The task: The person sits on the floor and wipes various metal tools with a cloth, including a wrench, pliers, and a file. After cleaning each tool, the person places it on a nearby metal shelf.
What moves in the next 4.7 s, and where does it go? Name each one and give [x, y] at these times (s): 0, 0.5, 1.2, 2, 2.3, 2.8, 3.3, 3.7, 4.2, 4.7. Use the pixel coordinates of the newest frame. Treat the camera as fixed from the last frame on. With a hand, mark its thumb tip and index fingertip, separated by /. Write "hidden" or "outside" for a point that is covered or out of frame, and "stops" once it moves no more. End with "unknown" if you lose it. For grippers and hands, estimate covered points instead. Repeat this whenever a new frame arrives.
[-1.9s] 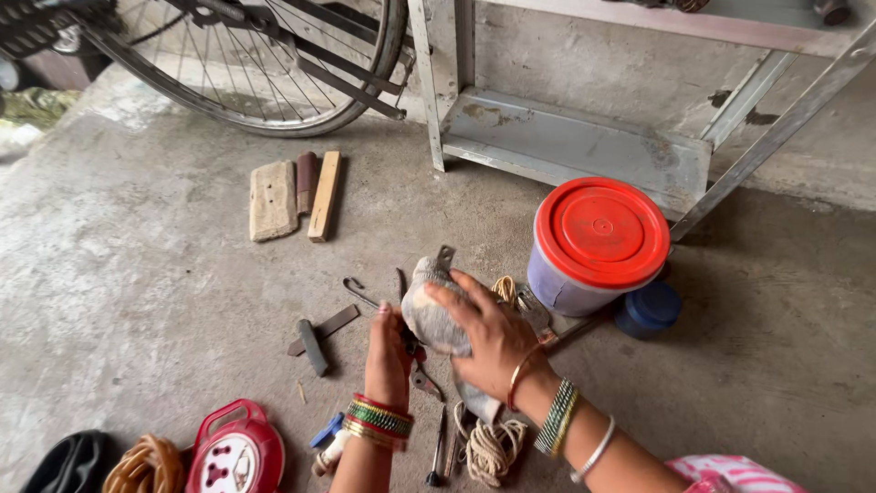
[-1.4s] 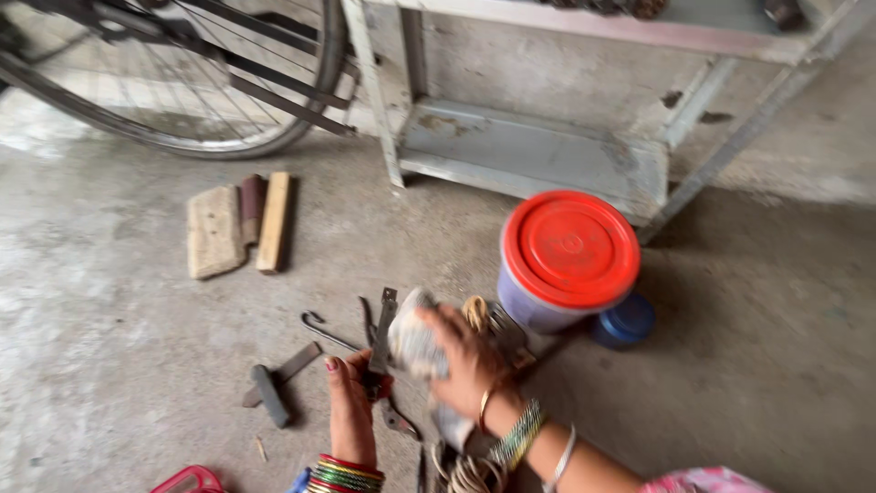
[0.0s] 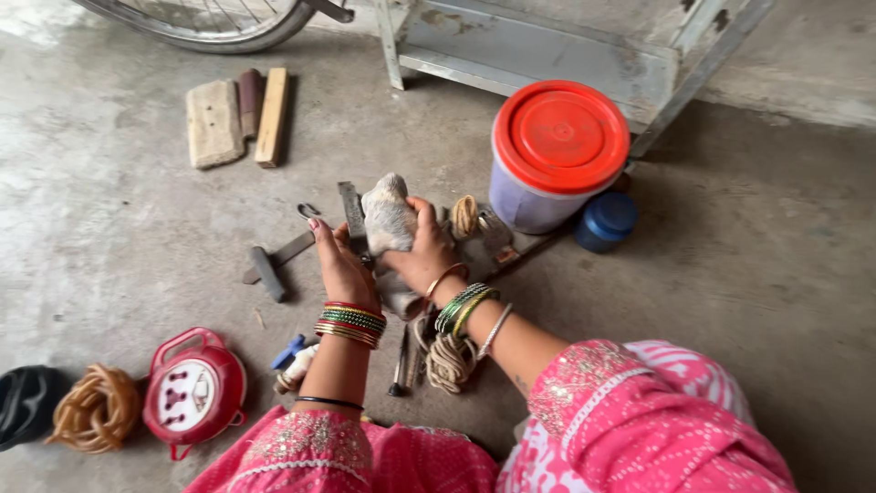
grey-white wiping cloth: [389, 230] [369, 264] [391, 221] [382, 223] [410, 209] [410, 218] [396, 218] [389, 221] [386, 242] [396, 252]
left hand: [311, 224]/[354, 219] [281, 243]/[342, 227] [310, 220]/[369, 223] [298, 230]/[357, 225] [300, 237]/[363, 233] [341, 246]/[350, 232] [339, 246]/[359, 247] [341, 243]/[363, 246] [342, 245]/[361, 249] [353, 250]/[347, 229]
right hand: [382, 256]/[409, 198] [386, 287]/[364, 221] [383, 240]/[405, 190] [379, 243]/[391, 193] [405, 232]/[415, 179] [412, 242]/[413, 191] [404, 245]/[393, 194] [400, 247]/[384, 199] [409, 250]/[390, 210] [416, 258]/[393, 219]

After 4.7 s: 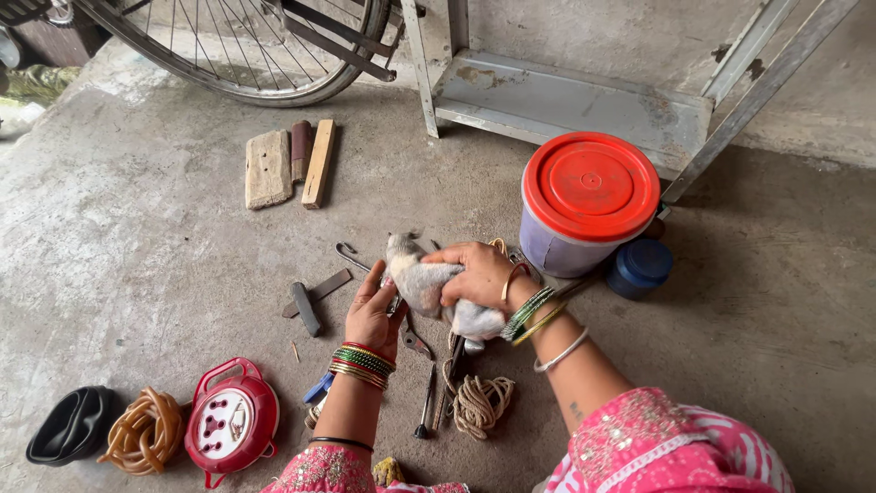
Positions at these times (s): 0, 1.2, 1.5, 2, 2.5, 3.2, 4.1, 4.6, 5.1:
grey-white wiping cloth: [428, 285] [425, 257] [433, 239] [386, 314] [407, 253] [402, 291] [432, 292] [466, 315] [466, 315]
flat metal bracket with bent end: hidden [390, 265] [385, 266] [385, 247] [378, 277] [392, 251] [388, 255] [412, 276] outside
left hand: [389, 282]/[384, 262] [306, 278]/[388, 260] [299, 283]/[381, 265] [299, 284]/[367, 261] [299, 283]/[378, 260] [369, 271]/[394, 269] [370, 266]/[390, 252] [381, 278]/[404, 267] [533, 23]/[593, 31]
right hand: [447, 292]/[427, 254] [442, 273]/[430, 231] [449, 252]/[446, 214] [410, 317]/[386, 280] [420, 279]/[416, 232] [407, 313]/[412, 267] [449, 303]/[407, 271] [418, 301]/[424, 283] [661, 48]/[682, 24]

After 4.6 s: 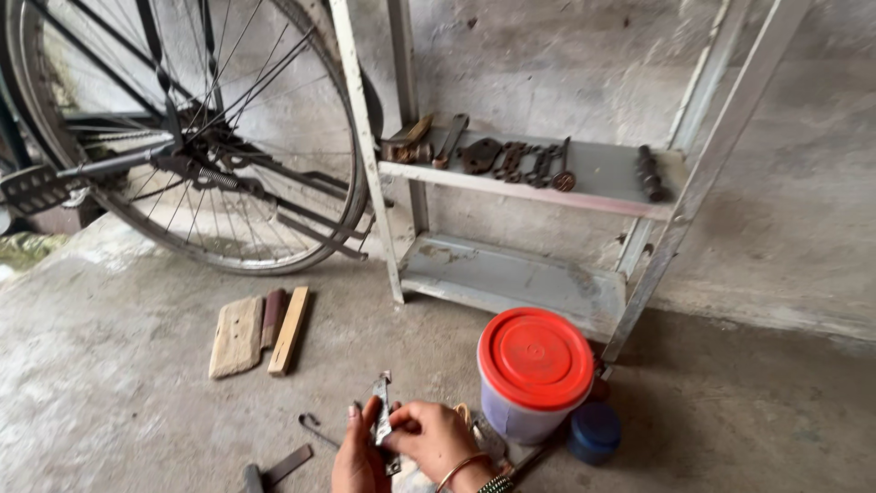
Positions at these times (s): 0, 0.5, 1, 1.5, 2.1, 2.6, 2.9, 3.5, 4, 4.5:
grey-white wiping cloth: [415, 478] [415, 478] [415, 478] [415, 478] [415, 478] [415, 478] [409, 432] [401, 468] [399, 465] [383, 458]
flat metal bracket with bent end: [383, 415] [574, 202] [596, 149] [588, 148] [594, 149] hidden hidden hidden hidden hidden
long rusty tool with ridged tip: [371, 434] [371, 434] [371, 434] [371, 434] [371, 434] [371, 434] [371, 434] [369, 447] [373, 441] [367, 410]
left hand: [353, 416]/[377, 401] [477, 224]/[527, 220] [562, 168]/[559, 160] [561, 184]/[556, 169] [433, 382]/[443, 354] [386, 480]/[379, 454] [381, 490]/[367, 457] outside [385, 492]/[357, 484] [358, 452]/[350, 443]
right hand: [389, 442]/[395, 420] [578, 233]/[591, 217] [593, 157]/[601, 151] [589, 151]/[606, 145] [456, 363]/[454, 355] [396, 472]/[388, 455] [403, 459]/[395, 424] outside/[396, 433] outside/[389, 432] [374, 482]/[377, 413]

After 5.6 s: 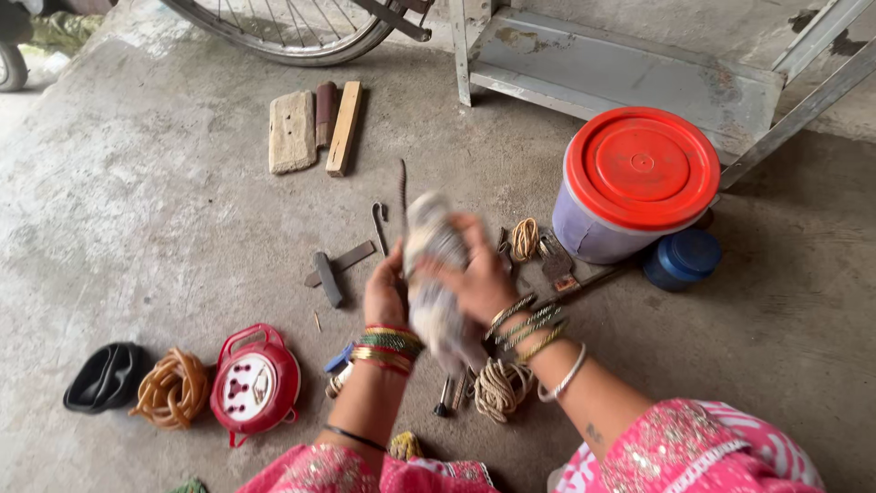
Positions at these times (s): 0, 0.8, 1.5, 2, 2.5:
grey-white wiping cloth: [435, 278] [433, 326] [488, 251] [448, 268] [459, 278]
long rusty tool with ridged tip: [404, 240] [403, 247] [420, 247] [431, 239] [423, 247]
left hand: [395, 256]/[408, 244] [384, 265]/[417, 245] [393, 255]/[422, 248] [370, 246]/[419, 268] [396, 261]/[426, 250]
right hand: [419, 265]/[445, 226] [430, 353]/[398, 292] [467, 251]/[472, 185] [445, 300]/[426, 246] [449, 304]/[431, 241]

